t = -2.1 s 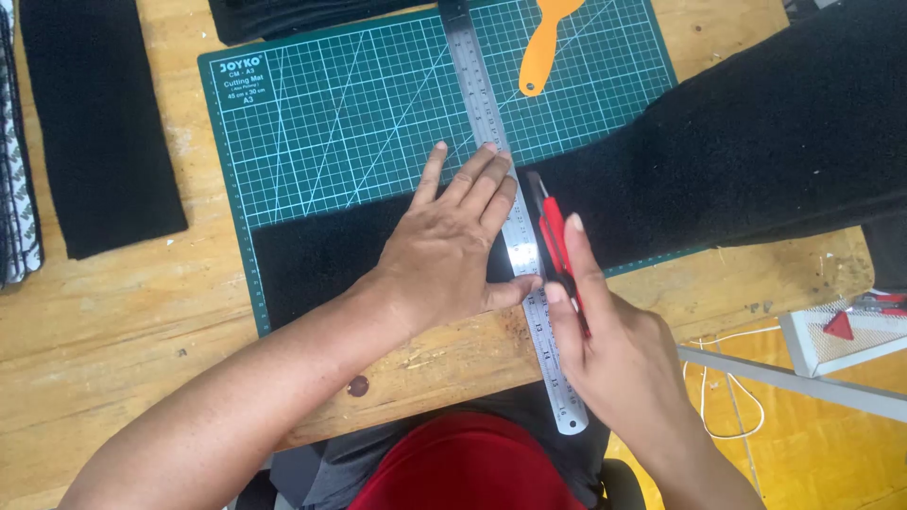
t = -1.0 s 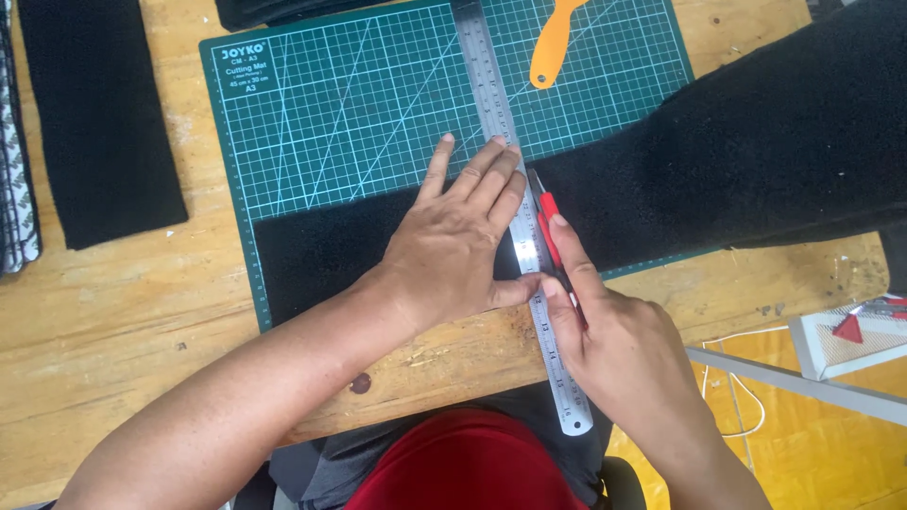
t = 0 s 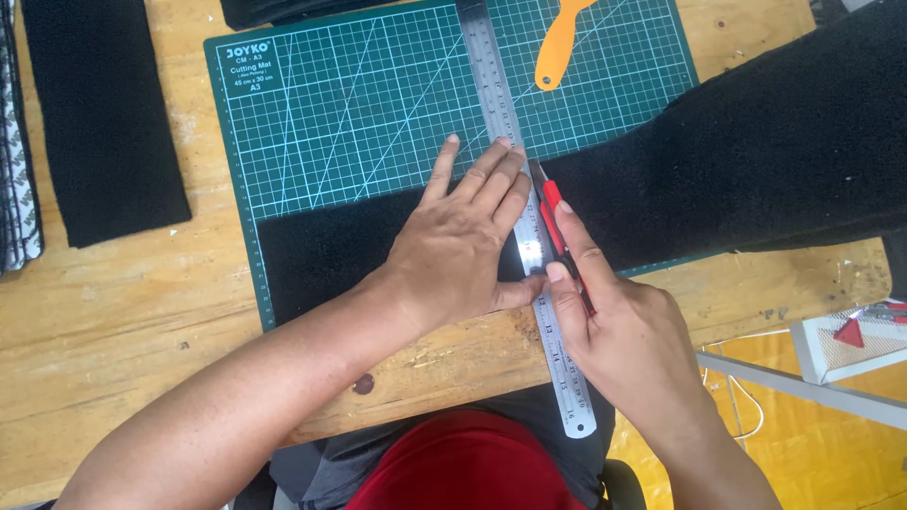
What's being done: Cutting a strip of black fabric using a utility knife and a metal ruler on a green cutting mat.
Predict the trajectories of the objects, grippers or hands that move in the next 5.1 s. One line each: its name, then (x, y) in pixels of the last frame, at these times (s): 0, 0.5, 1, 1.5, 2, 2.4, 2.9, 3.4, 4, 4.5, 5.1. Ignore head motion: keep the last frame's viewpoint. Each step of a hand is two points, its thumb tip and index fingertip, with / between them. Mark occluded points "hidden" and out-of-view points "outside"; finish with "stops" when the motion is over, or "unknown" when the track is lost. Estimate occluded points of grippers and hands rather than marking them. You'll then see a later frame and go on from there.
red utility knife: (561, 234) (562, 237) (566, 255) (605, 272) (575, 235) (557, 232) (550, 230) (549, 234) (560, 277) (568, 308) (575, 335)
right hand: (555, 280)/(562, 206) (553, 287)/(561, 209) (560, 313)/(565, 233) (598, 322)/(621, 278) (573, 266)/(587, 188) (560, 263)/(557, 188) (550, 255)/(555, 182) (547, 284)/(552, 195) (561, 321)/(563, 244) (568, 361)/(572, 276) (578, 398)/(578, 310)

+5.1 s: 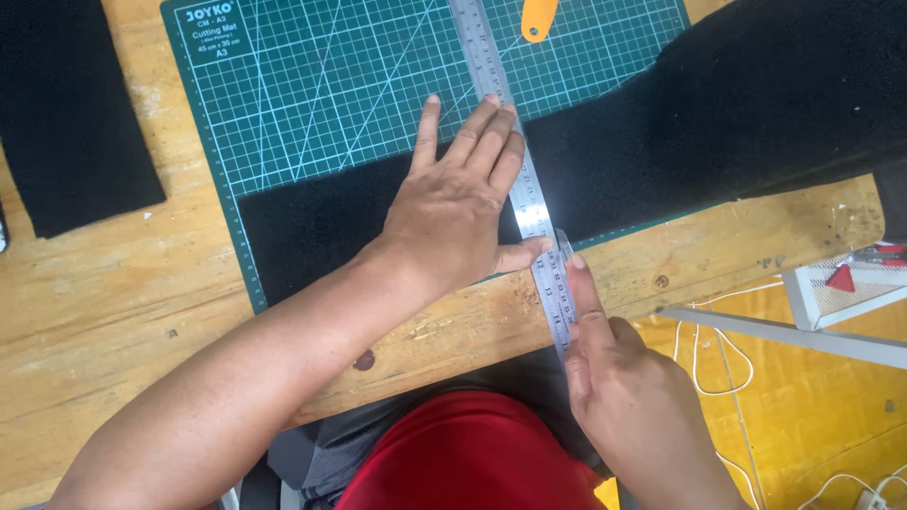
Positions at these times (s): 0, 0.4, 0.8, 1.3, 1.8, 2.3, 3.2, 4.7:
red utility knife: (577, 295) (578, 303) (582, 308) (638, 175) (605, 128) (612, 138) stops
metal ruler: (522, 177) (522, 177) (522, 177) (522, 177) (522, 177) (528, 177) (557, 166) (554, 159)
rectangular black fabric piece: (376, 215) (376, 215) (376, 215) (376, 215) (376, 215) (399, 224) (376, 207) (354, 183)
long black fabric strip: (737, 111) (737, 111) (737, 111) (737, 111) (807, 77) (734, 104) stops
left hand: (554, 248)/(519, 132) (552, 247)/(517, 133) (550, 248)/(516, 135) (554, 246)/(523, 133) (542, 242)/(503, 121) (425, 282)/(420, 205) (367, 223)/(383, 183) (223, 141)/(247, 99)
right hand: (582, 358)/(578, 270) (575, 361)/(580, 279) (579, 369)/(583, 286) (621, 219)/(640, 164) (590, 153)/(617, 92) (513, 212)/(513, 163) (451, 315)/(440, 258) (401, 324)/(385, 284)

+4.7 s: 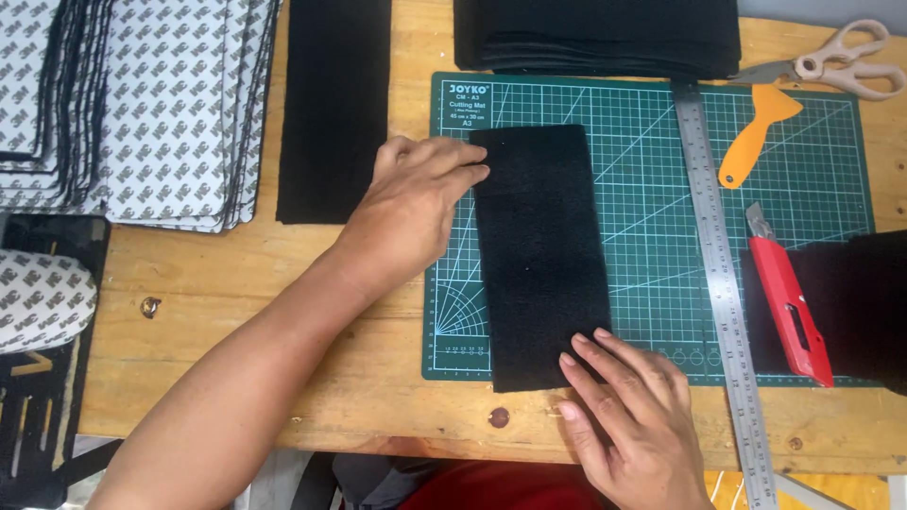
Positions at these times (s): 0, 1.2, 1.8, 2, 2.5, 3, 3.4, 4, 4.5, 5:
metal ruler: (723, 290) (723, 290) (714, 295) (719, 302) (673, 298) (612, 290) (599, 296) (595, 300) (597, 295) (600, 288)
rectangular black fabric piece: (541, 258) (550, 249) (558, 249) (558, 249) (558, 249) (558, 249) (558, 249) (558, 249) (556, 249) (560, 235)
left hand: (455, 194)/(489, 169) (589, 277)/(597, 194) (599, 271)/(600, 187) (603, 266)/(604, 171) (606, 263)/(610, 173) (591, 250)/(597, 174) (600, 250)/(617, 178) (614, 266)/(611, 177) (615, 262)/(613, 173) (617, 243)/(616, 158)
right hand: (565, 403)/(562, 362) (669, 435)/(667, 396) (718, 460)/(753, 413) (726, 476)/(756, 425) (676, 473)/(724, 415) (624, 462)/(653, 398) (597, 460)/(628, 386) (592, 452)/(615, 390) (612, 444)/(617, 403) (602, 434)/(613, 396)

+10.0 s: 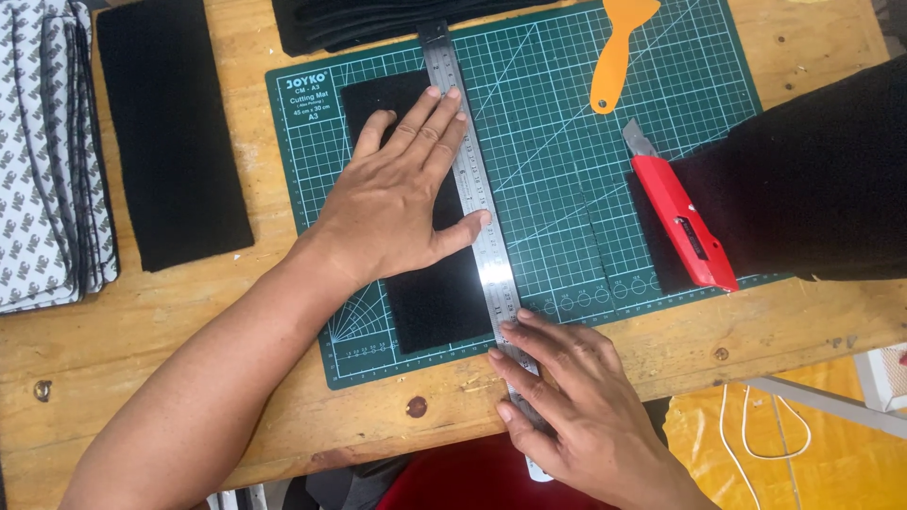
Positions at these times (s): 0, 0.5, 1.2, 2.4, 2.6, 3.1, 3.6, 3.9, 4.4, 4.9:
left hand: (489, 215)/(464, 117) (489, 216)/(465, 116) (490, 216)/(463, 116) (505, 271)/(469, 117) (505, 246)/(469, 118) (495, 249)/(467, 115) stops
right hand: (500, 403)/(490, 358) (505, 407)/(499, 370) (511, 402)/(506, 380) (520, 369)/(497, 342) (516, 372)/(497, 342) (520, 367)/(497, 342) stops

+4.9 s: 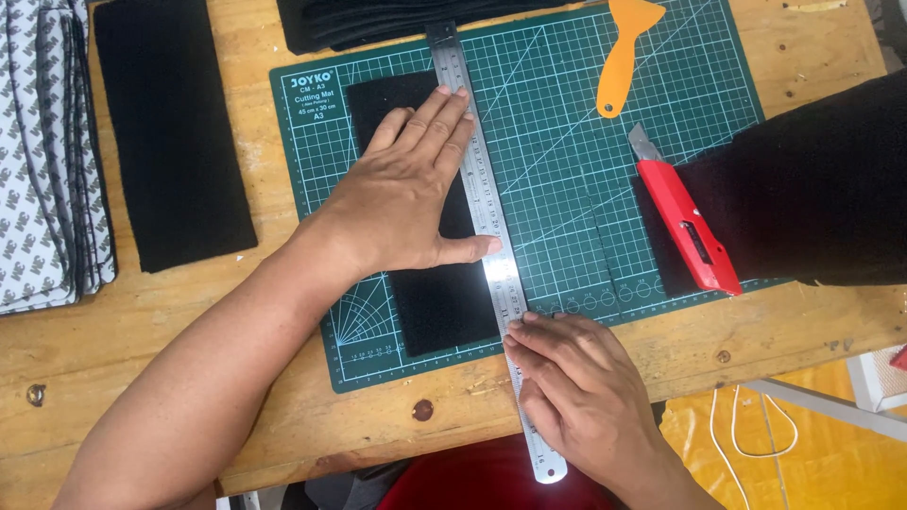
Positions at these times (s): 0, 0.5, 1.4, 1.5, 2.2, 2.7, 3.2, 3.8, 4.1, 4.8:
red utility knife: (685, 215) (685, 215) (679, 209) (689, 206) (509, 130) (491, 124) (483, 124) (483, 131) (489, 151) (491, 121)
left hand: (499, 249)/(472, 116) (506, 278)/(475, 117) stops
right hand: (526, 368)/(506, 343) (534, 368)/(504, 343) (679, 242)/(702, 192) (693, 244)/(709, 185) (509, 159)/(531, 87) (492, 147)/(503, 92) (479, 158)/(487, 81) (481, 171)/(487, 97) (487, 191)/(495, 119) (488, 162)/(501, 84)

